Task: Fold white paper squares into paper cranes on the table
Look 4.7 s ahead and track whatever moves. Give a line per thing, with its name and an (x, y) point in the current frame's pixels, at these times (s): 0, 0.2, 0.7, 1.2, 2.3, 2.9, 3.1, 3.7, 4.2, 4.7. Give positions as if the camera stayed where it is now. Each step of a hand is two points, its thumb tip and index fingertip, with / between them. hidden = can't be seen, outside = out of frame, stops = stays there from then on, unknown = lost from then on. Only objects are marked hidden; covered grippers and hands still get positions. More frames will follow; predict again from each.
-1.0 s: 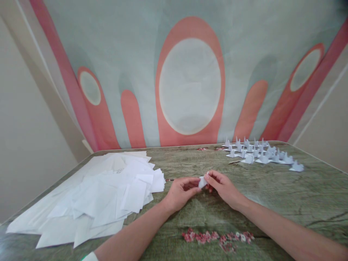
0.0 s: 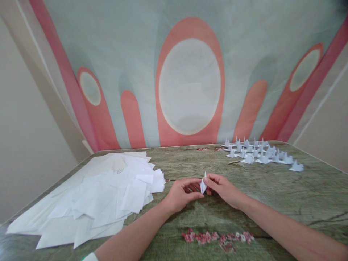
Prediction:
partly folded white paper crane: (203, 185) (203, 186) (203, 186) (203, 185) (201, 193) (204, 197) (206, 202) (201, 193) (200, 182) (199, 182)
left hand: (205, 197)/(204, 183) (204, 198)/(203, 183) (205, 198)/(204, 184) (203, 193)/(203, 184) (201, 190)/(200, 191) (202, 195)/(202, 195) (204, 200)/(200, 195) (201, 190)/(197, 190) (199, 186)/(199, 181) (199, 186)/(200, 184)
right hand: (205, 180)/(206, 189) (205, 180)/(206, 189) (204, 181)/(206, 190) (205, 180)/(205, 189) (204, 190)/(206, 197) (204, 192)/(209, 198) (205, 197)/(210, 202) (203, 190)/(207, 195) (203, 186)/(205, 191) (203, 186)/(201, 188)

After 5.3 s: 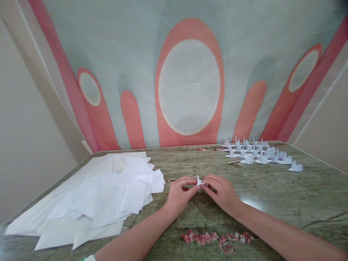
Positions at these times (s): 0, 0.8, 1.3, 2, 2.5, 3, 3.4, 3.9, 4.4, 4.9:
partly folded white paper crane: (200, 182) (202, 184) (203, 184) (204, 195) (208, 203) (206, 195) (205, 193) (207, 197) (204, 193) (204, 194)
left hand: (199, 187)/(200, 185) (200, 189)/(201, 189) (198, 186)/(198, 185) (202, 193)/(201, 193) (207, 198)/(206, 198) (205, 193)/(202, 194) (204, 192)/(201, 192) (206, 195)/(203, 194) (204, 191)/(202, 189) (204, 190)/(198, 188)
right hand: (203, 187)/(202, 188) (203, 188)/(201, 189) (201, 190)/(202, 194) (205, 199)/(203, 205) (211, 208)/(209, 215) (207, 194)/(207, 201) (205, 191)/(208, 196) (208, 195)/(209, 198) (205, 193)/(207, 196) (204, 194)/(205, 196)

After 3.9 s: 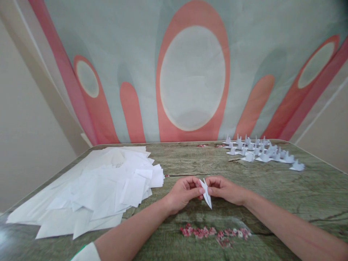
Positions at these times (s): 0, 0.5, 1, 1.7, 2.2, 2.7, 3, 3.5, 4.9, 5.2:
partly folded white paper crane: (207, 194) (204, 190) (203, 190) (202, 187) (202, 187) (200, 185) (199, 183) (200, 183) (206, 205) (207, 209)
left hand: (206, 191)/(202, 190) (203, 187)/(201, 185) (203, 186)/(197, 184) (204, 187)/(202, 186) (202, 182)/(201, 186) (200, 182)/(199, 185) (199, 181)/(198, 183) (199, 179)/(198, 182) (210, 206)/(208, 204) (207, 210)/(207, 206)
right hand: (207, 192)/(208, 194) (204, 189)/(206, 192) (203, 190)/(204, 192) (202, 189)/(208, 193) (201, 189)/(208, 194) (200, 191)/(206, 197) (199, 190)/(204, 194) (198, 191)/(201, 201) (207, 203)/(210, 212) (209, 209)/(214, 219)

